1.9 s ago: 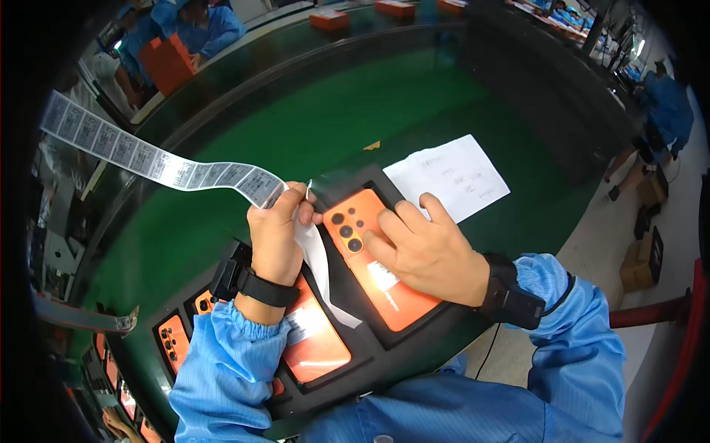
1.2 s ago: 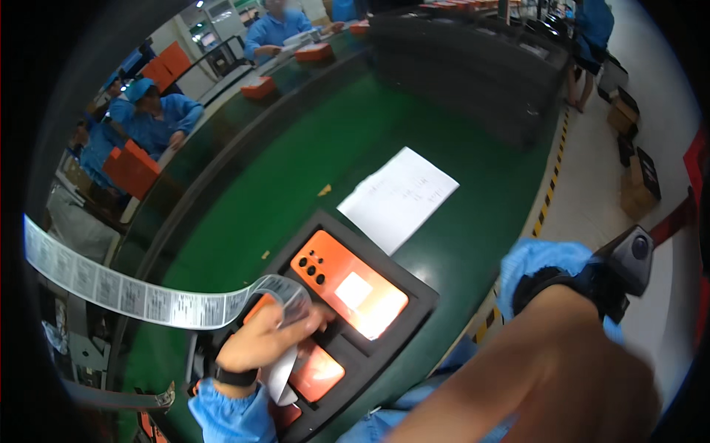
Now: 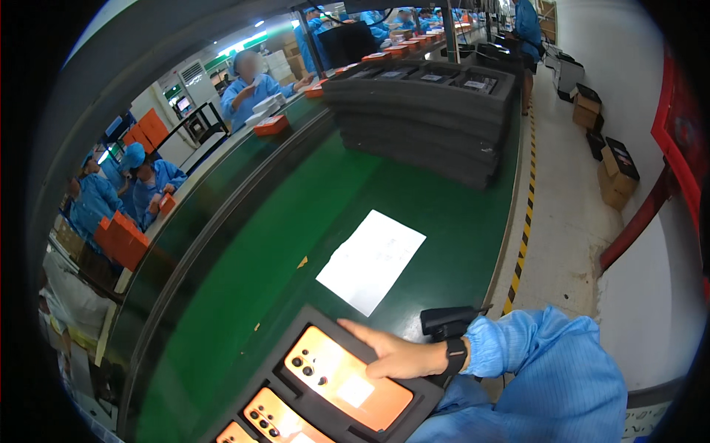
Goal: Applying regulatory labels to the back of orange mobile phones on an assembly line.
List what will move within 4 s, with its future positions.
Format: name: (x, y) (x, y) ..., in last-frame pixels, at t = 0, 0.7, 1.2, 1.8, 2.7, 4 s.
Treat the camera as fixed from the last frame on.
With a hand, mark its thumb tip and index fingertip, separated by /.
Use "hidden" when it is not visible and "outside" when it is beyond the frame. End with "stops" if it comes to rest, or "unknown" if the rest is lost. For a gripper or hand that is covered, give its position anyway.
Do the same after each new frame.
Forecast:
long strip of regulatory labels: (142, 360) (185, 306) (219, 320) (161, 355) (175, 417) (203, 435)
black foam tray of orange phones: (311, 404) (415, 181) (423, 197) stops
white handwritten paper sheet: (372, 261) (372, 261) (372, 261) (376, 281) (367, 286) (367, 286)
left hand: outside (336, 323)/(340, 297) (365, 332)/(371, 326) (225, 411)/(262, 420) outside outside
right hand: (367, 373)/(339, 326) (518, 226)/(518, 191) (511, 231)/(521, 203) (385, 334)/(366, 319) outside outside

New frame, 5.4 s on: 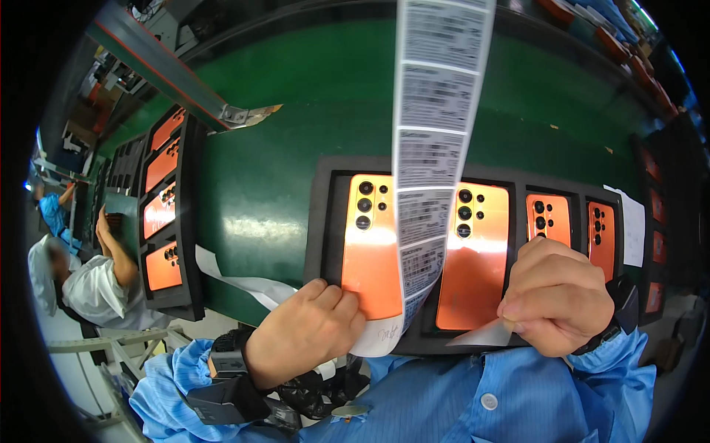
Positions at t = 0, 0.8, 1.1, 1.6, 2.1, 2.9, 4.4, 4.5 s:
long strip of regulatory labels: (429, 161) (431, 174) (379, 164) (374, 170) (475, 104) (393, 82) stops
small grey regulatory label: (483, 334) (479, 342) (478, 342) (484, 353) (422, 326) (377, 273) stops
clear protective film: (372, 249) (365, 250) (349, 267) (360, 267) (393, 199) (404, 187) stops
left hand: (336, 324)/(343, 314) (328, 317)/(348, 304) (341, 326)/(348, 319) (343, 330)/(345, 322) (368, 157)/(374, 144) (383, 143)/(375, 138) stops
right hand: (498, 328)/(501, 309) (493, 330)/(498, 315) (490, 336)/(497, 315) (490, 338)/(494, 324) (431, 323)/(436, 316) (383, 265)/(394, 259) stops

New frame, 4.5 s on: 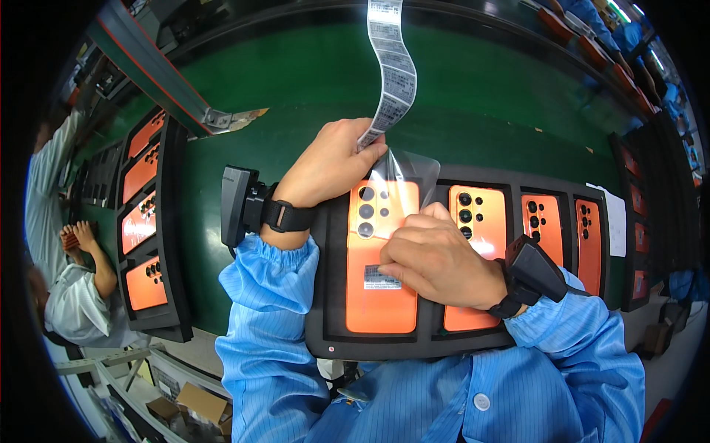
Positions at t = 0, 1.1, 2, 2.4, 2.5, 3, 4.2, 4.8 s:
long strip of regulatory labels: (397, 83) (396, 78) (389, 76) (359, 48) (357, 55) (435, 131) (454, 75) (474, 130)
small grey regulatory label: hidden hidden hidden hidden hidden (399, 335) (474, 321) (589, 268)
clear protective film: (402, 188) (396, 188) (393, 182) (382, 196) (383, 207) hidden hidden (382, 242)
left hand: (384, 145)/(375, 145) (384, 146)/(374, 146) (379, 148)/(371, 147) (348, 156)/(343, 160) (343, 186)/(337, 189) (426, 359)/(441, 314) (472, 252)/(477, 234) (430, 330)/(439, 310)
right hand: (389, 270)/(396, 264) (392, 264)/(387, 255) (385, 260)/(381, 245) (401, 337)/(391, 314) (416, 355)/(406, 336) (447, 350)/(458, 306) (504, 314)/(504, 299) (591, 270)/(607, 254)

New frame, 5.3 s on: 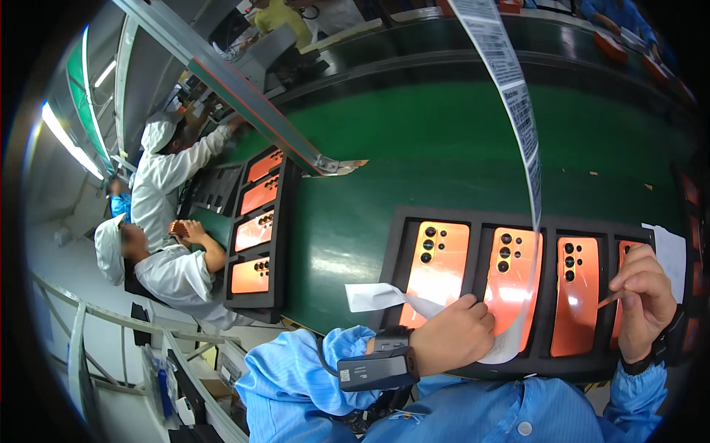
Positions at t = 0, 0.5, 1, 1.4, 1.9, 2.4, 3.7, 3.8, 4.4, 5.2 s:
long strip of regulatory labels: (521, 127) (518, 160) (551, 154) (494, 141) (503, 141) (502, 143) (499, 133) (500, 131) (516, 184) (563, 190)
small grey regulatory label: (610, 299) (632, 292) (549, 363) (513, 308) stops
small grey regulatory label: hidden hidden hidden hidden hidden hidden hidden hidden (463, 321) (548, 352)
left hand: (477, 339)/(474, 334) (475, 352)/(480, 343) (507, 255)/(511, 245) (508, 216)/(505, 218) (509, 217)/(504, 220) (509, 218)/(503, 220) (508, 217)/(501, 219) (508, 217)/(502, 218) (464, 359)/(478, 342) (554, 309)/(572, 302)
right hand: (621, 292)/(624, 286) (645, 284)/(643, 274) (553, 354)/(552, 348) (516, 304)/(523, 301) (514, 303)/(525, 301) (513, 303)/(523, 300) (512, 333)/(508, 303) (512, 337)/(508, 308) (564, 353)/(561, 336) (568, 352)/(573, 333)

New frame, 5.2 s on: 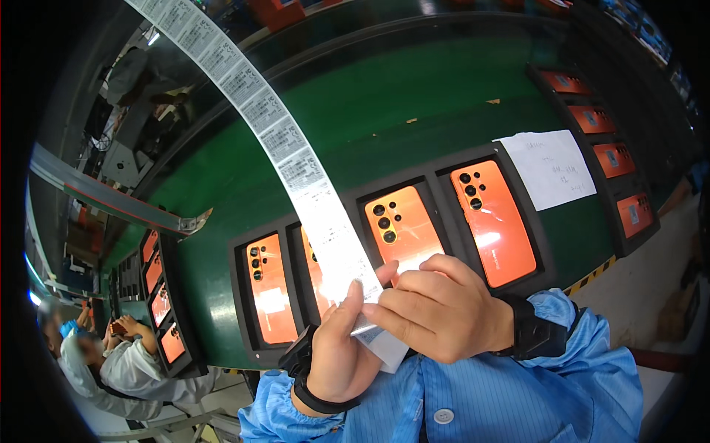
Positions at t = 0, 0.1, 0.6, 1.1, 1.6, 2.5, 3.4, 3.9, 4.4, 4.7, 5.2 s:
long strip of regulatory labels: (300, 172) (279, 165) (240, 159) (254, 198) (246, 208) (299, 147) (327, 116) (326, 116) (324, 116) (322, 114) (317, 114)
small grey regulatory label: (366, 327) (367, 328) (432, 282) (486, 223) (494, 196) (449, 202) (410, 265) stops
left hand: (350, 284)/(389, 265) (348, 280)/(385, 260) (323, 270)/(334, 246) (403, 322)/(404, 312) (401, 320)/(396, 313) (391, 264)/(394, 256) (379, 187)/(379, 197) (379, 191)/(378, 198) (378, 190)/(377, 199) (377, 189)/(377, 197) (376, 187)/(375, 193)
right hand: (396, 319)/(381, 301) (399, 317)/(384, 301) (453, 287)/(448, 261) (499, 217)/(502, 198) (497, 205)/(498, 193) (467, 202)/(460, 204) (411, 264)/(418, 257) (409, 265)/(417, 259) (409, 264)/(419, 259) (408, 264)/(418, 260) (402, 260)/(396, 230)

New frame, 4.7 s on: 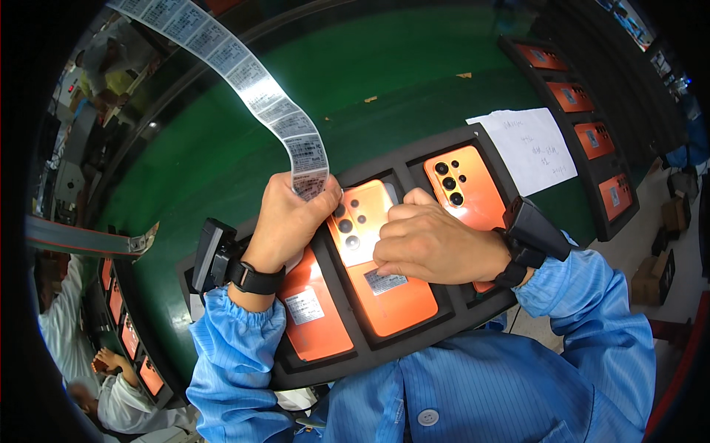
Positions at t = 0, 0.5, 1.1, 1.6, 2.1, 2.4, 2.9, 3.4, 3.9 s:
long strip of regulatory labels: (266, 100) (260, 101) (277, 84) (198, 136) (249, 69) (241, 85) (251, 135) (275, 210) (265, 319)
small grey regulatory label: hidden hidden hidden (372, 290) (389, 303) (406, 308) (519, 273) (560, 210) (530, 188)
left hand: (339, 187)/(339, 196) (338, 185)/(337, 191) (316, 233)/(328, 227) (403, 307)/(407, 247) (373, 250)/(412, 229) (375, 249)/(414, 222) (393, 243)/(417, 209) (468, 289)/(457, 282) (461, 304)/(466, 291)
right hand: (383, 272)/(394, 265) (375, 267)/(365, 235) (416, 258)/(410, 175) (408, 308)/(397, 259) (425, 298)/(419, 291) (430, 294)/(417, 282) (531, 265)/(550, 248) (565, 204)/(574, 189) (546, 188)/(543, 177)

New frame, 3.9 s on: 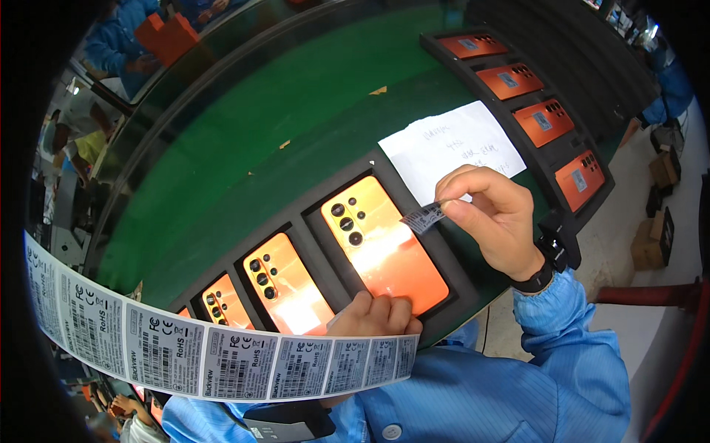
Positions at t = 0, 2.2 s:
long strip of regulatory labels: (211, 360) (211, 141)
small grey regulatory label: (424, 217) (392, 270)
left hand: (392, 334)/(394, 322) (311, 184)/(314, 188)
right hand: (445, 212)/(441, 199) (385, 262)/(394, 255)

